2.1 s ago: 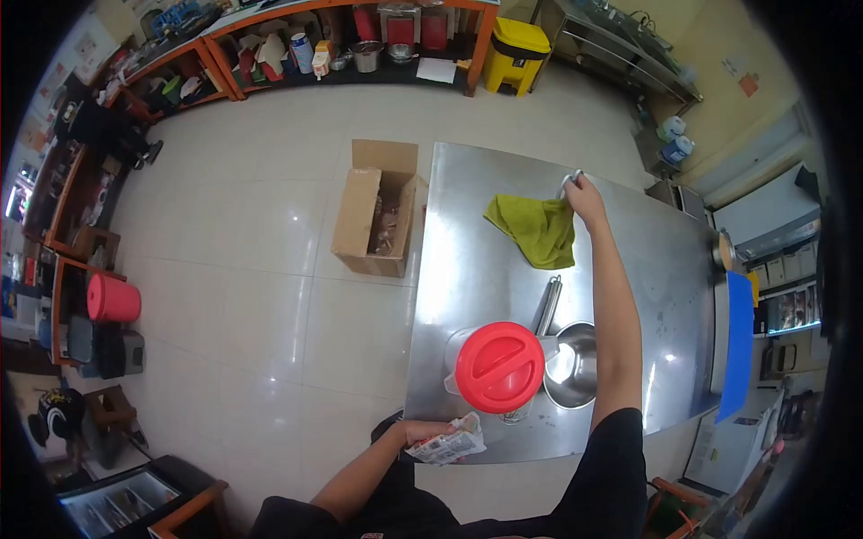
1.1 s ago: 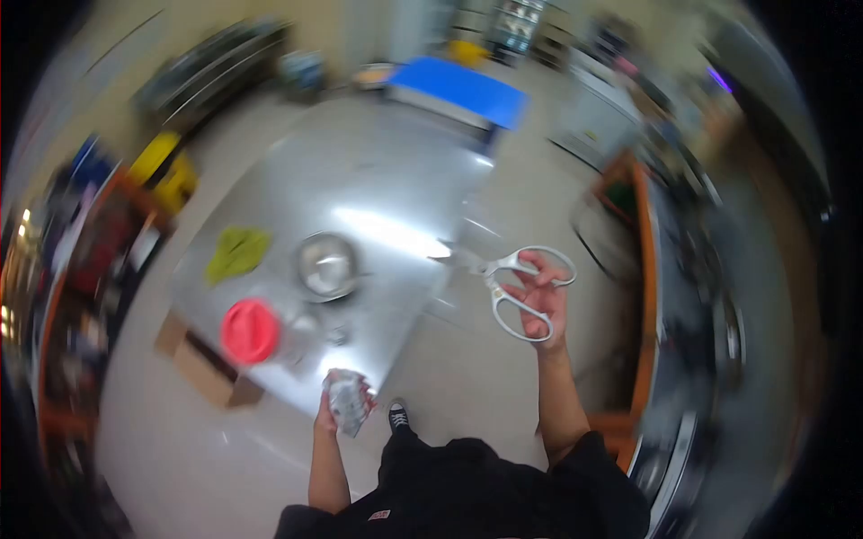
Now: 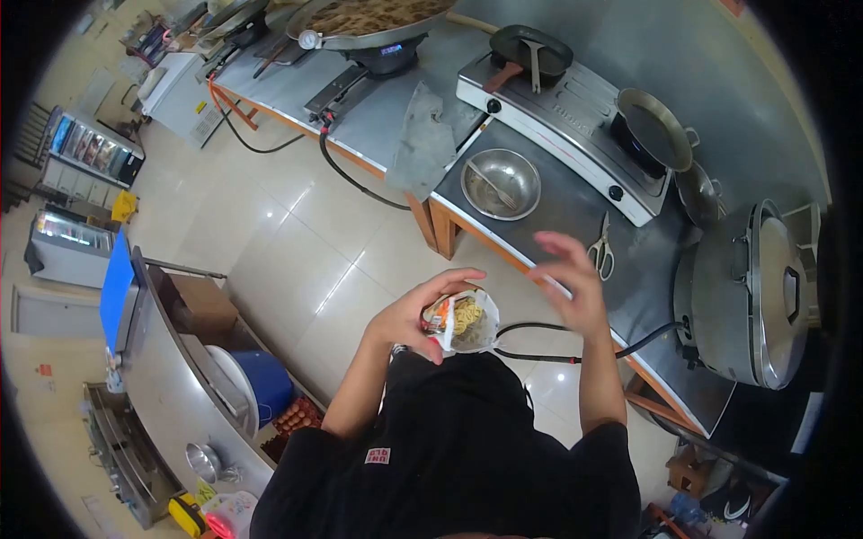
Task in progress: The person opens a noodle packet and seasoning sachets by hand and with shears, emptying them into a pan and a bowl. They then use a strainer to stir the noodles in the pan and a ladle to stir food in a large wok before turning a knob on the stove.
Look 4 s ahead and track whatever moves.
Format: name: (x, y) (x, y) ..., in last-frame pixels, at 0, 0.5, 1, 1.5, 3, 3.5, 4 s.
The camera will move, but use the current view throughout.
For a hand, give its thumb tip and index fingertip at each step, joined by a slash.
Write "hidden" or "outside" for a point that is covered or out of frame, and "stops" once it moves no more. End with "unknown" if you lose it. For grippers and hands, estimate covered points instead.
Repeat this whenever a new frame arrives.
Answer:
orange and white instant noodle packet: (458, 323) (464, 338) (478, 378) (482, 386) (513, 307) (584, 242) (580, 229)
silver foil seasoning sachet: hidden hidden hidden hidden (594, 251) (638, 304) (621, 325)
block of dry yellow noodles: (467, 318) hidden hidden hidden (538, 301) hidden hidden
left hand: (441, 366)/(479, 277) (474, 367)/(497, 304) (477, 403)/(507, 357) (473, 414)/(508, 366) (527, 337)/(534, 267) (593, 259)/(589, 219) (484, 178)/(487, 172)
right hand: (540, 290)/(536, 270) (483, 369)/(473, 326) (505, 396)/(492, 379) (516, 398)/(495, 382) (598, 253)/(594, 260) (644, 310)/(640, 310) (628, 331)/(624, 329)

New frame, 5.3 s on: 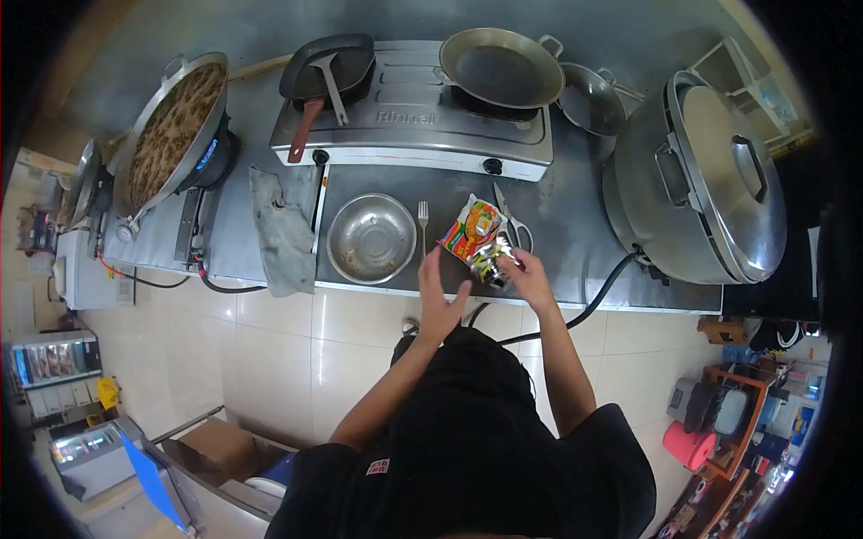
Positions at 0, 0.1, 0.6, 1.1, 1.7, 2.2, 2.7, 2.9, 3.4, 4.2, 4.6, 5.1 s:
white-handled kitchen shears: (510, 220) (510, 220) (510, 220) (510, 220) (509, 218) (529, 217) (500, 239) (489, 274) (462, 267) (402, 252) (468, 216) (527, 225)
silver foil seasoning sachet: (492, 257) (485, 263) (447, 250) (547, 288) (457, 298) (405, 261) (411, 246) (401, 239) (405, 243) (372, 256) (367, 241) (372, 235)
clear sauce and oil sachet: (494, 278) (492, 286) (523, 271) (528, 272) stops
left hand: (468, 278)/(440, 250) (488, 279)/(477, 253) (457, 263)/(458, 258) (444, 281)/(455, 272) (454, 286)/(457, 286) (403, 260)/(408, 253) (415, 245)/(414, 234) (415, 245)/(409, 233) (422, 251)/(418, 239) (391, 268)/(391, 256) (365, 247)/(358, 236) (369, 246)/(363, 240)
right hand: (501, 259)/(500, 260) (494, 269)/(493, 266) (529, 251)/(531, 244) (525, 308)/(522, 309) (505, 243)/(517, 229) (534, 231)/(541, 225) (504, 262)/(495, 236) (482, 298)/(480, 266) (453, 289)/(457, 261) (406, 277)/(402, 245) (464, 245)/(473, 213) (525, 245)/(533, 220)

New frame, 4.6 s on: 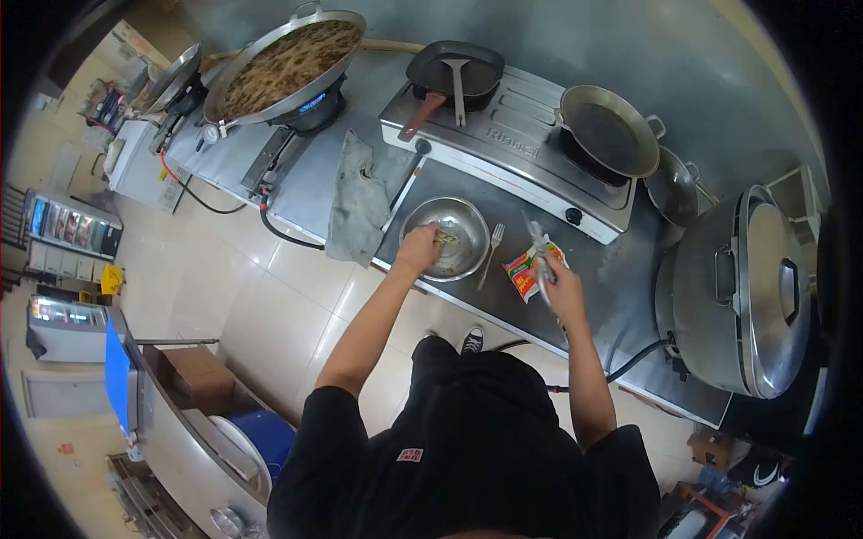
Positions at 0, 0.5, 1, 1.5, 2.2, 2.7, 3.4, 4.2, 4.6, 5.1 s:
white-handled kitchen shears: (541, 251) (584, 281) (585, 280) (589, 287) stops
orange and white instant noodle packet: (530, 271) (530, 271) (530, 271) (530, 271) (530, 271) (530, 271) (530, 271) (530, 271) (530, 271) (548, 279)
silver foil seasoning sachet: (442, 239) (446, 235) (443, 242) (446, 233) (454, 235) (445, 233) (436, 229) (439, 228) (501, 249) (575, 297)
left hand: (438, 243)/(435, 231) (442, 244)/(438, 237) (444, 243)/(436, 240) (447, 246)/(441, 240) (445, 249)/(438, 245) (445, 241)/(438, 241) (440, 237)/(439, 235) (436, 242)/(436, 236) (497, 222)/(503, 200) (548, 287)/(548, 270)
right hand: (533, 274)/(549, 249) (578, 297)/(593, 278) (585, 299)/(595, 280) (461, 244)/(460, 234) (460, 240)/(462, 235) (464, 235)/(462, 232) (459, 236)/(456, 234) (456, 243)/(456, 240) (521, 262)/(521, 260) (568, 304)/(588, 298)

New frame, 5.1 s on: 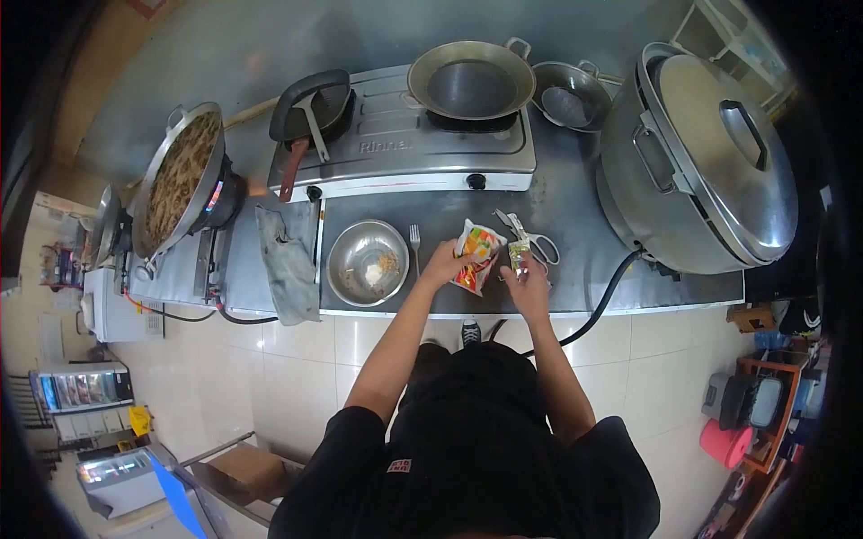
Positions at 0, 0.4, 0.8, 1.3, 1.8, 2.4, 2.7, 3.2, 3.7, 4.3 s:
orange and white instant noodle packet: (476, 256) (460, 259) (453, 224) (498, 60) (465, 61) (473, 57) (472, 51) (465, 29) (511, 46) (460, 271)
block of dry yellow noodles: hidden (467, 250) hidden hidden hidden (478, 82) stops
left hand: (478, 264)/(474, 246) (457, 267)/(445, 251) (453, 229)/(447, 210) (436, 268)/(449, 252) (387, 445)/(392, 443) (389, 411)/(396, 408) (397, 426)/(405, 424) (392, 412)/(398, 410) (372, 356)/(381, 332) (461, 273)/(454, 260)
right hand: (503, 272)/(524, 255) (467, 269)/(480, 259) (471, 255)/(474, 229) (514, 53)/(523, 48) (466, 44)/(478, 40) (468, 26)/(470, 23) (466, 28)/(467, 25) (466, 16)/(480, 12) (546, 53)/(544, 47) (547, 290)/(552, 281)

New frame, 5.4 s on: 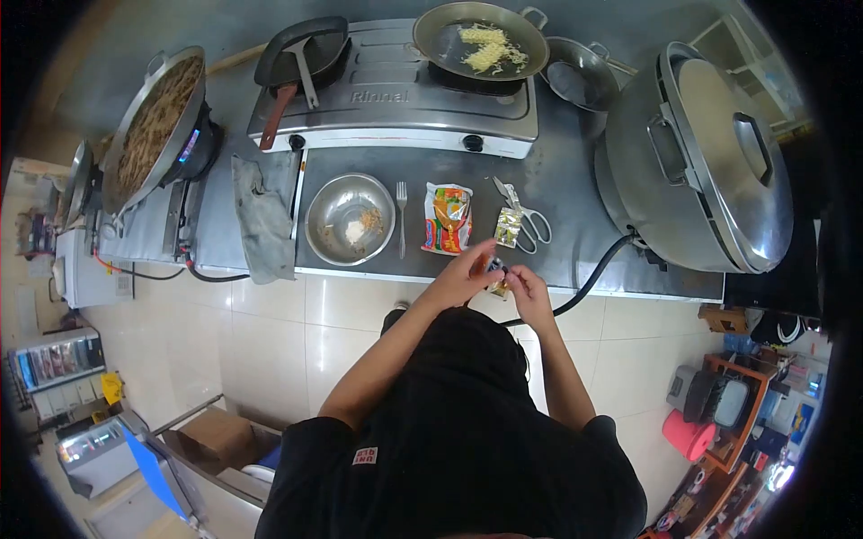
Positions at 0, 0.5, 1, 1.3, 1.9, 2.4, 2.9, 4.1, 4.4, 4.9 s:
white-handled kitchen shears: (522, 213) (522, 213) (522, 213) (522, 213) (522, 213) (516, 209) (518, 210) (449, 215) (491, 219) (466, 293)
clear sauce and oil sachet: (498, 276) (489, 313) (478, 308) (466, 315) (453, 315) (446, 271) (442, 274) (418, 252) (466, 241) (426, 303)
left hand: (498, 274)/(496, 243) (512, 304)/(503, 302) (496, 308)/(493, 303) (459, 310)/(453, 306) (445, 305)/(442, 304) (431, 264)/(444, 258) (436, 266)/(440, 263) (379, 261)/(373, 262) (267, 263)/(271, 250) (197, 299)/(196, 297)
right hand: (508, 278)/(506, 277) (515, 314)/(517, 310) (503, 321)/(502, 319) (491, 324)/(496, 320) (465, 310)/(473, 304) (525, 232)/(525, 223) (531, 239)/(537, 223) (405, 250)/(412, 227) (445, 245)/(459, 224) (403, 318)/(417, 301)

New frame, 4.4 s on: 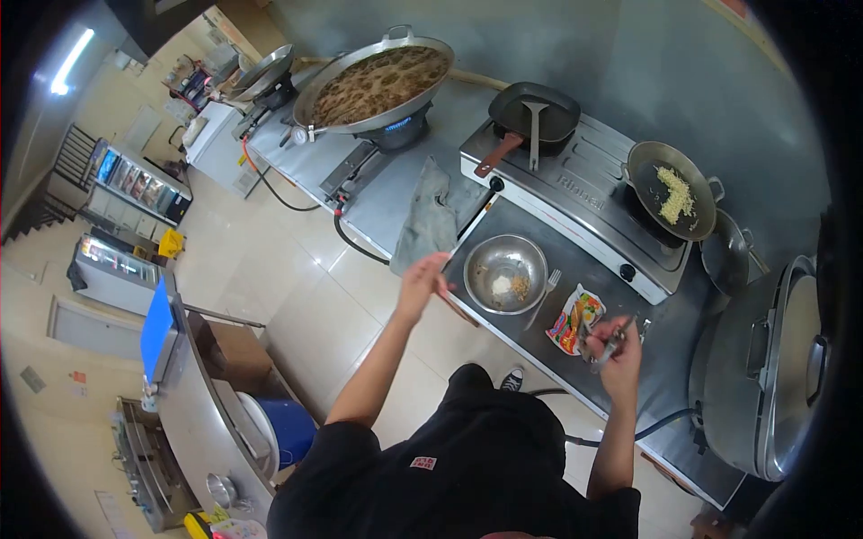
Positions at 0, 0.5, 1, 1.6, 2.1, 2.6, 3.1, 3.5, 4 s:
white-handled kitchen shears: (615, 340) (564, 385) (483, 391) (457, 389) (502, 379) (497, 350) (488, 339) (491, 320) (493, 334)
clear sauce and oil sachet: (593, 345) (520, 368) (405, 365) (386, 345) (442, 362) (394, 324) (414, 291) (428, 274) (453, 271)
left hand: (439, 265)/(447, 258) (325, 245)/(324, 242) (326, 203)/(331, 206) (338, 250)/(349, 242) (438, 355)/(444, 352) (381, 308)/(383, 309) (403, 335)/(433, 336) (415, 264)/(435, 265) (438, 262)/(456, 264)
right hand: (590, 339)/(608, 330) (522, 375)/(543, 368) (410, 372)/(425, 361) (395, 357)/(407, 350) (448, 366)/(466, 357) (410, 330)/(426, 321) (399, 301)/(419, 305) (418, 299)/(438, 293) (421, 320)/(452, 319)

